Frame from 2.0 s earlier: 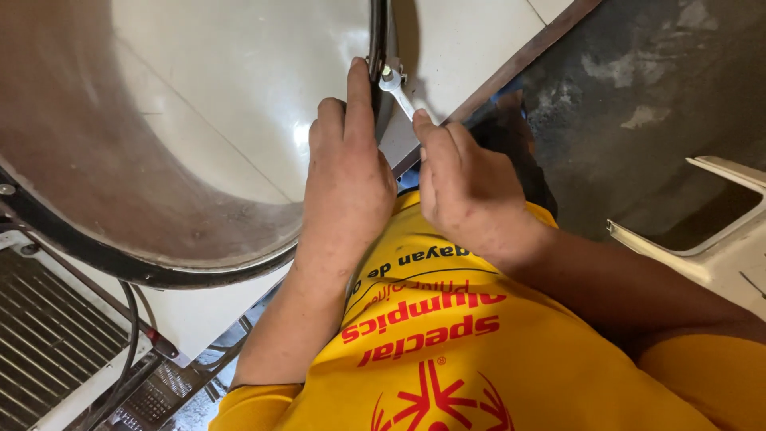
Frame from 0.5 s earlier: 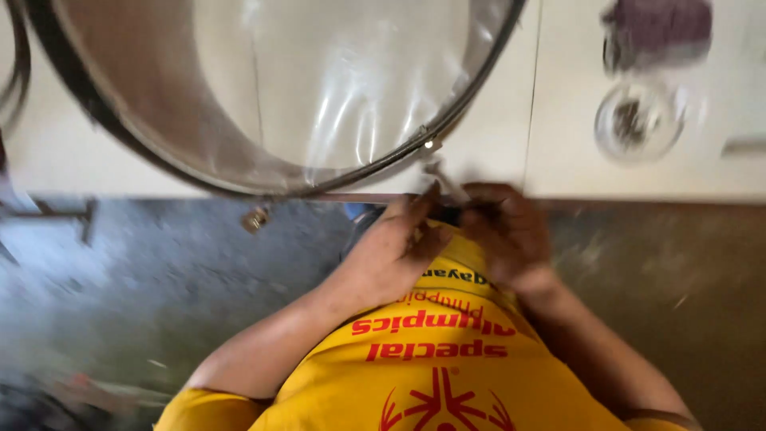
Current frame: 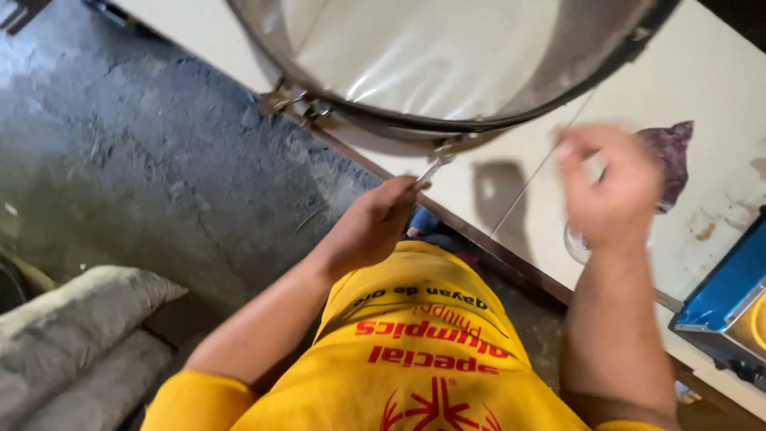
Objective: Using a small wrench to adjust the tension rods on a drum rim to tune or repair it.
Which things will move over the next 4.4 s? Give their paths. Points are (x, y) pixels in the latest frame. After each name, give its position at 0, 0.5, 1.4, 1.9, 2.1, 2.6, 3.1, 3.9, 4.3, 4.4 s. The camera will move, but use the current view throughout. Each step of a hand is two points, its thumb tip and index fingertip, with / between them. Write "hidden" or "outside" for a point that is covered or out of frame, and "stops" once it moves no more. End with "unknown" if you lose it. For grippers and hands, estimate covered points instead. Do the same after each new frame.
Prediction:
small silver wrench: (425, 176) (438, 162) (465, 174) (527, 151) (508, 185) (524, 176) (454, 164) (463, 172) (485, 171) (485, 173)
left hand: (409, 193)/(424, 192) (412, 167)/(433, 155) (462, 190)/(468, 175) (532, 145)/(530, 140) (516, 187)/(513, 174) (529, 201)/(531, 183) (444, 167)/(457, 151) (455, 185)/(463, 169) (492, 189)/(488, 179) (494, 189)/(488, 180)
right hand: (560, 146)/(557, 145) (544, 68)/(531, 61) (554, 82)/(534, 77) (546, 78)/(529, 73) (549, 79)/(531, 76) (556, 76)/(540, 76) stops

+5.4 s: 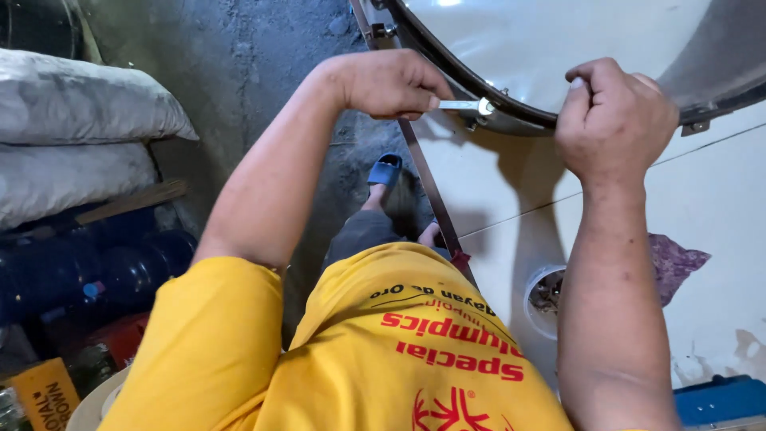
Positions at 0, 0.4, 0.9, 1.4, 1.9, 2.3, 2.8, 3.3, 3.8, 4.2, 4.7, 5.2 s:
small silver wrench: (445, 105) (460, 143) (477, 148) (504, 154) (498, 152) (461, 132) (443, 105) (459, 140) (478, 148) (472, 145) (487, 159) (503, 157)
left hand: (437, 103)/(452, 108) (448, 162)/(461, 149) (477, 170)/(478, 149) (513, 157)/(512, 143) (506, 155)/(512, 142) (458, 143)/(473, 129) (435, 106)/(448, 107) (456, 153)/(456, 146) (482, 157)/(476, 153) (475, 154)/(471, 151) (493, 152)/(488, 151) (510, 148)/(502, 149)

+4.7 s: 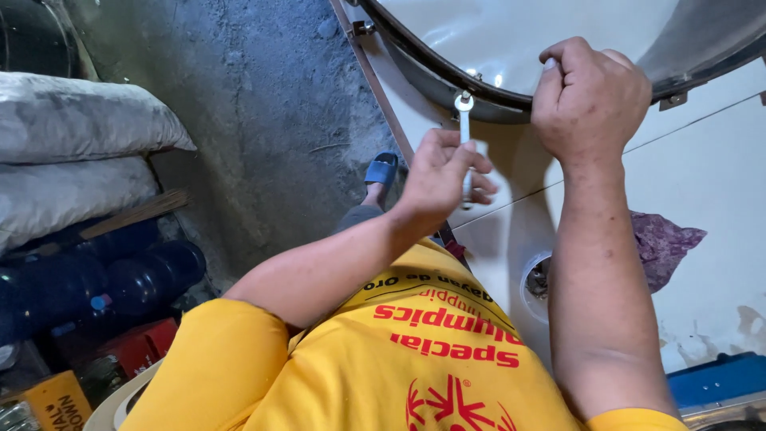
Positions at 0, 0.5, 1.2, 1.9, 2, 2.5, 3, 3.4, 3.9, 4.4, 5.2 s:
small silver wrench: (466, 148) (482, 145) (432, 115) (426, 101) (424, 112) (402, 126) (416, 146) (481, 165) (498, 136) (499, 133) (427, 131)
left hand: (470, 141)/(467, 141) (487, 136)/(480, 138) (430, 119)/(434, 123) (420, 101)/(429, 109) (421, 116)/(430, 117) (398, 133)/(406, 135) (402, 145)/(406, 120) (436, 98)/(488, 53) (438, 68)/(492, 74) (425, 55)/(485, 65) (425, 50)/(481, 64)
right hand: (557, 67)/(549, 63) (558, 66)/(549, 61) (558, 66)/(548, 62) (558, 66)/(547, 57) (551, 68)/(542, 52) (488, 97)/(491, 80) (426, 179)/(421, 163) (486, 179)/(484, 180) (513, 134)/(501, 151) (511, 140)/(511, 141) (402, 149)/(401, 150)

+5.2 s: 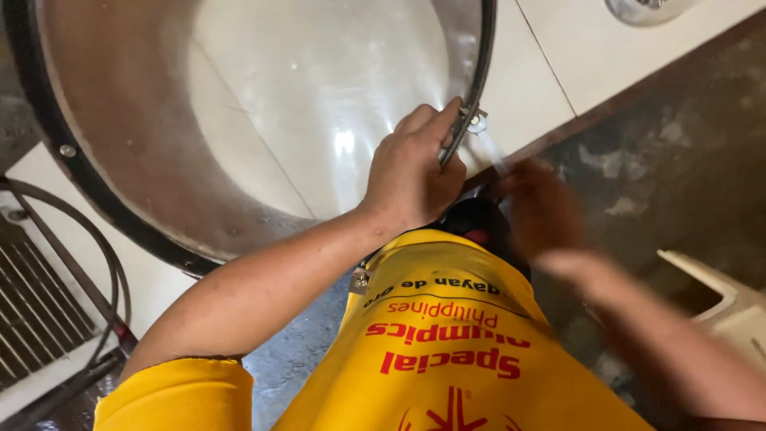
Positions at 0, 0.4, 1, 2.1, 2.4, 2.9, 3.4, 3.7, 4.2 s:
small silver wrench: (493, 153) (544, 159) (513, 86) (527, 124) (525, 109) (519, 95) (520, 95) (490, 155) (498, 155)
right hand: (516, 178)/(515, 179) (576, 182)/(556, 171) (541, 63)/(517, 69) (558, 128)/(545, 132) (556, 98)/(549, 107) (543, 84)/(523, 89) (544, 82)/(548, 98) (506, 178)/(503, 183) (517, 177)/(494, 195)

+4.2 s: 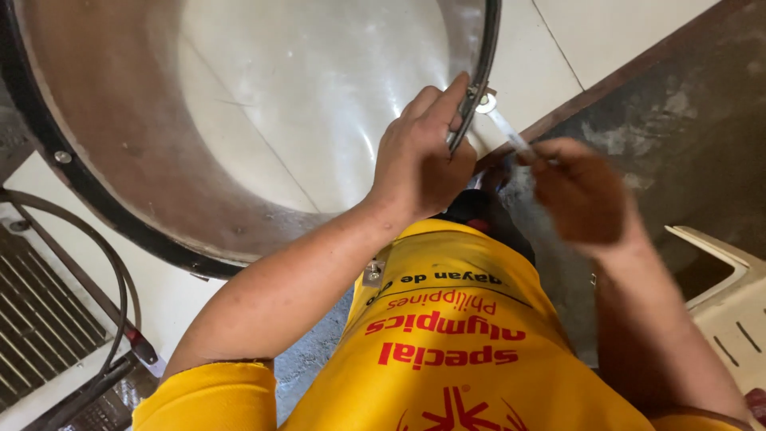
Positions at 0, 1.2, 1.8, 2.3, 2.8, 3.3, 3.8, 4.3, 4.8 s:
small silver wrench: (512, 135) (531, 114) (525, 71) (487, 142) (541, 96) (539, 64) (527, 50) (524, 59) (490, 134)
left hand: (450, 151)/(468, 76) (471, 86)/(475, 91) (460, 140)/(469, 74) (460, 143)/(480, 81) (456, 144)/(477, 79) (447, 144)/(483, 81) (447, 146)/(473, 85) (454, 148)/(473, 77) (452, 144)/(477, 81)
right hand: (534, 157)/(509, 177) (560, 124)/(549, 132) (558, 61)/(544, 67) (489, 176)/(484, 187) (571, 104)/(560, 113) (571, 46)/(564, 62) (555, 23)/(547, 36) (546, 29)/(541, 43) (482, 178)/(478, 191)

